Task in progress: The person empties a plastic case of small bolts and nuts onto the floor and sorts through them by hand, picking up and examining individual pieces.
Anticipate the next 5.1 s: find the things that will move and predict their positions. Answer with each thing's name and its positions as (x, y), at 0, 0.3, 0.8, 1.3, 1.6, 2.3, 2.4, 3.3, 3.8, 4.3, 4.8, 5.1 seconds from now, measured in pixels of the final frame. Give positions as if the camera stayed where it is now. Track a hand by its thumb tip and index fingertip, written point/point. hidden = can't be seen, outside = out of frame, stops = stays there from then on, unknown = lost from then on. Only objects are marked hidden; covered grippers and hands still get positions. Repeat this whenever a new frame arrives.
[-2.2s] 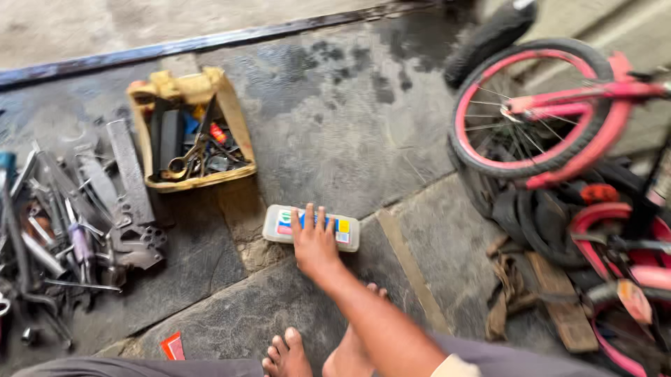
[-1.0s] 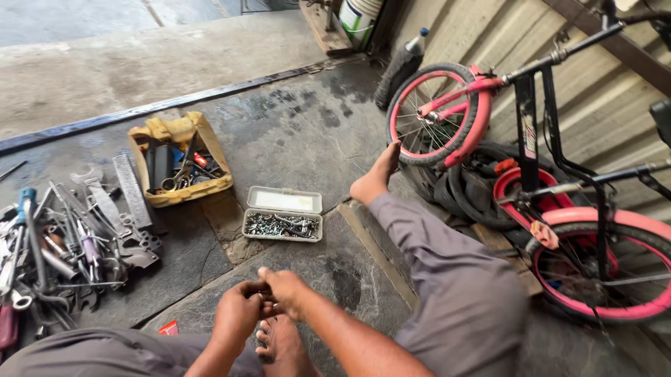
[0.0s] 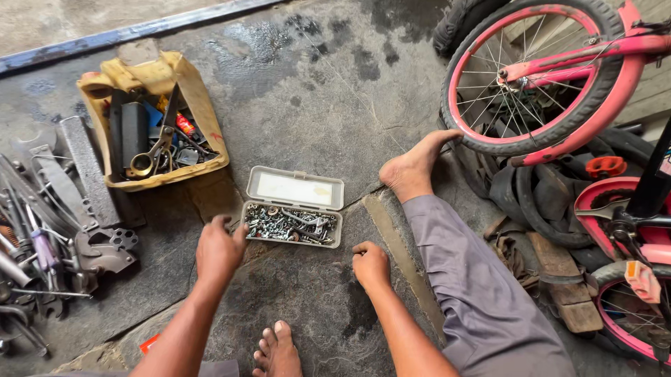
translucent hinged plastic case: (294, 207) (282, 214) (263, 238) (266, 236) (260, 238) (260, 240) (260, 240) (263, 241) (264, 234) (279, 240) (290, 244) (313, 261)
heap of small nuts, bolts and washers: (290, 225) (282, 232) (276, 252) (280, 252) (275, 254) (275, 252) (275, 252) (277, 257) (284, 248) (286, 261) (288, 278) hidden
bent silver metal lever: (302, 220) (295, 224) (284, 234) (288, 234) (283, 235) (280, 237) (280, 237) (284, 239) (291, 232) (303, 239) (316, 245) hidden
left hand: (245, 227)/(227, 221) (236, 239)/(229, 237) (229, 254)/(219, 262) (230, 253)/(230, 250) (219, 256)/(212, 256) (251, 289)/(260, 291) (249, 280)/(266, 286) (233, 260)/(232, 262) (258, 275)/(254, 265) (263, 275)/(257, 260) (272, 279)/(260, 258) (272, 290)/(271, 263)
right hand: (355, 256)/(352, 251) (354, 249)/(353, 242) (361, 239)/(364, 218) (354, 239)/(355, 227) (355, 240)/(362, 230) (341, 248)/(348, 243) (321, 260)/(324, 256) (302, 254)/(308, 250) (298, 248)/(301, 237) (304, 241)/(309, 228) (313, 251)/(323, 234) (333, 255)/(342, 237)

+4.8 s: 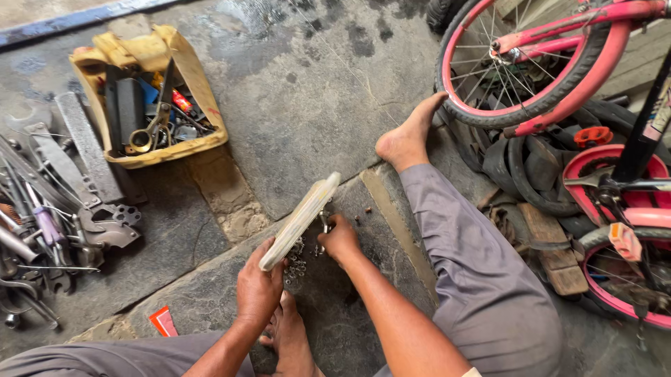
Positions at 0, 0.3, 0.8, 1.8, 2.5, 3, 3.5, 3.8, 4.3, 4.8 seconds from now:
translucent hinged plastic case: (301, 221) (324, 236) (329, 241) (185, 213) (172, 234) stops
heap of small nuts, bolts and washers: (298, 257) hidden hidden (283, 246) (286, 256) (290, 272) (280, 272) stops
bent silver metal lever: (324, 227) hidden hidden (388, 258) stops
left hand: (282, 258)/(271, 238) (282, 268)/(282, 242) (286, 272)/(284, 239) (194, 250)/(191, 244) (154, 256)/(130, 262) (253, 294)/(250, 286) (273, 343)/(271, 326) (265, 339)/(261, 322) (264, 312)/(259, 297) (269, 278)/(280, 267)
right hand: (321, 235)/(330, 219) (340, 240)/(349, 223) (379, 243)/(385, 226) (301, 275)/(290, 248) (332, 293)/(324, 285) (333, 243)/(332, 235) (338, 253)/(341, 244) (347, 236)/(349, 227) (340, 232)/(338, 231) (306, 267)/(305, 266)

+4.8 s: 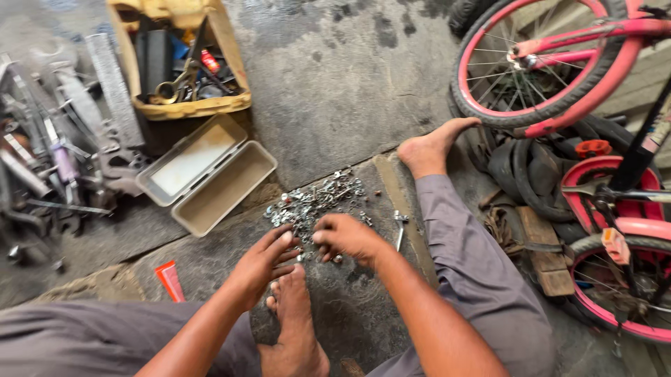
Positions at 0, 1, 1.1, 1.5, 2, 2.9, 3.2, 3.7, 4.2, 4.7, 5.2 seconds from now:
bunch of long dark bolts and hex keys: hidden (266, 252) (265, 251) (241, 229) (212, 201) (233, 194) (232, 193) (226, 195) stops
left hand: (285, 238)/(293, 230) (271, 245)/(278, 244) (270, 238)/(276, 242) (253, 223)/(265, 231) (209, 204)/(218, 194) (216, 197)/(221, 186) (239, 201)/(234, 191) (295, 298)/(293, 287) (283, 263)/(280, 254) (281, 254)/(280, 248) (271, 253)/(269, 253)
right hand: (318, 234)/(316, 234) (344, 224)/(346, 223) (340, 223)/(344, 220) (281, 233)/(283, 223) (325, 233)/(317, 227) (337, 257)/(322, 235) (337, 249)/(326, 240) (323, 223)/(323, 213) (317, 225)/(320, 220) (321, 224)/(326, 224) (305, 235)/(304, 226)

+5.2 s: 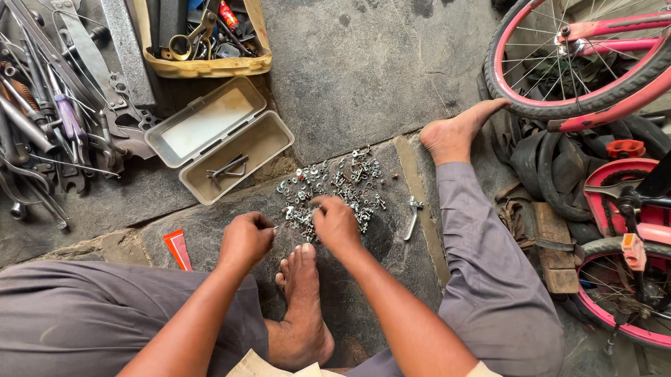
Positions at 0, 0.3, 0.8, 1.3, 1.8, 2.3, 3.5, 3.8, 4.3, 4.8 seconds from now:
left hand: (275, 230)/(273, 229) (263, 235)/(266, 230) (285, 208)/(284, 200) (251, 181)/(250, 178) (254, 177)/(256, 173) (277, 191)/(281, 191) (220, 164)/(213, 152) (224, 168)/(226, 151) (260, 187)/(268, 175) (292, 205)/(302, 203)
right hand: (312, 213)/(310, 205) (310, 191)/(315, 181) (296, 210)/(302, 204) (356, 195)/(357, 194) (380, 189)/(386, 190) (376, 165)/(381, 159) (389, 200)/(393, 198) (381, 226)/(387, 221) (375, 230)/(380, 228) (374, 223)/(378, 217)

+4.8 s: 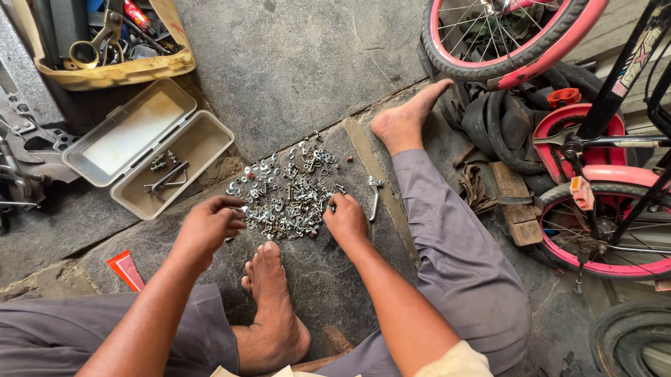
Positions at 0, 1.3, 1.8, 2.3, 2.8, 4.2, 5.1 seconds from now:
handful of short silver bolts: hidden hidden hidden hidden hidden (154, 202) (158, 163)
left hand: (233, 208)/(245, 203) (245, 215)/(256, 218) (243, 217)/(254, 218) (242, 216)/(254, 216) (243, 220)/(253, 219) (146, 183)/(160, 181) (280, 227)/(278, 216)
right hand: (326, 210)/(329, 203) (312, 223)/(315, 209) (342, 216)/(339, 208) (352, 206)/(347, 200) (328, 206)/(327, 200) (323, 199)/(323, 193) (290, 213)/(291, 220)

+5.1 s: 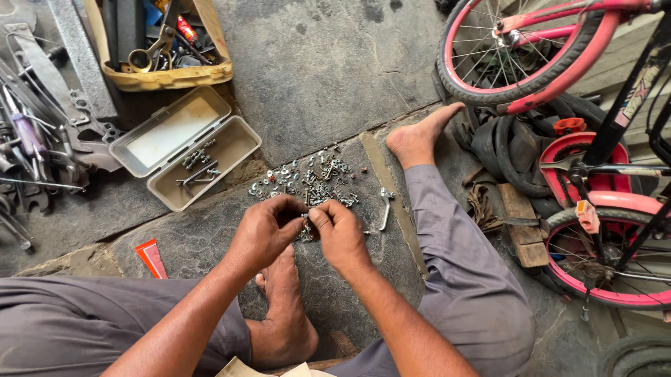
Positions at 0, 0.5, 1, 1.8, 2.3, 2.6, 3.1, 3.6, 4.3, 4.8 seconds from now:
small bolt with nut: (306, 215) (290, 260) (287, 259) hidden hidden hidden (291, 242) (283, 237) (278, 233) (263, 227)
left hand: (303, 222)/(302, 212) (289, 265)/(289, 261) (283, 260)/(282, 261) (281, 250)/(276, 251) (286, 249)/(282, 246) (285, 246)/(279, 246) (290, 247)/(284, 248) (278, 233)/(284, 256) (273, 234)/(274, 230) (259, 227)/(265, 231)
right hand: (312, 211)/(312, 219) (298, 243)/(295, 235) (294, 262)/(288, 247) (290, 271)/(287, 237) (299, 267)/(295, 231) (301, 266)/(294, 233) (297, 239)/(293, 251) (292, 247)/(291, 241) (325, 171)/(325, 174) (286, 232)/(288, 230)

